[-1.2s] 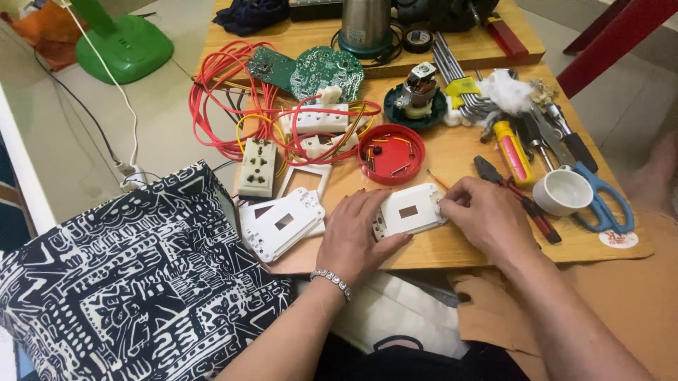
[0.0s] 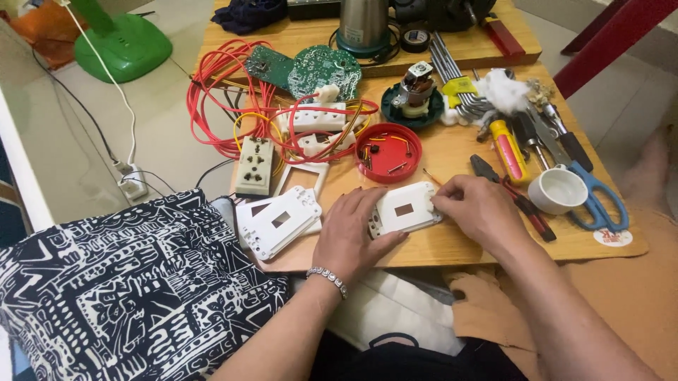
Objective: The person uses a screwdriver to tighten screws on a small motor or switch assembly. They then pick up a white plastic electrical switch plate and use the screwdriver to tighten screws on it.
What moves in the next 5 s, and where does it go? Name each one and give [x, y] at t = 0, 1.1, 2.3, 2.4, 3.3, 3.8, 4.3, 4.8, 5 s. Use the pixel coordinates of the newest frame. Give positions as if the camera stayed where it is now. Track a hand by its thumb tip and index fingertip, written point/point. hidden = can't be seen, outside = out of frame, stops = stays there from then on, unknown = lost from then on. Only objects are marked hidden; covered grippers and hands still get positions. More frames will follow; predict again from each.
left hand: [404, 237]/[383, 190] [407, 237]/[387, 190] [408, 238]/[387, 189] [408, 238]/[387, 189] [409, 236]/[384, 189] [410, 235]/[384, 188] [412, 243]/[387, 189] stops

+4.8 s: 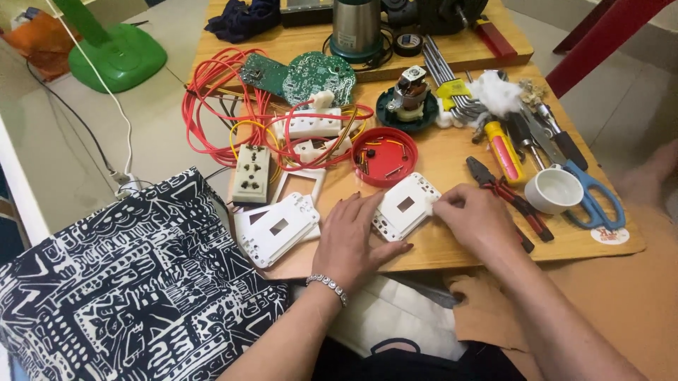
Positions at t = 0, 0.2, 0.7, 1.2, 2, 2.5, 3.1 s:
small white cotton wad: [429, 205] [420, 210] [414, 218] [423, 208] [415, 223] [405, 229] [425, 212]
left hand: [412, 249]/[380, 193] [411, 249]/[379, 194] [411, 250]/[380, 195] [409, 248]/[379, 195] [407, 248]/[378, 194] [410, 250]/[381, 195] [394, 224]/[382, 215]
right hand: [442, 210]/[442, 208] [429, 213]/[432, 211] [420, 221]/[424, 220] [429, 216]/[431, 228] [420, 225]/[423, 236] [411, 231]/[413, 242] [434, 215]/[431, 213]

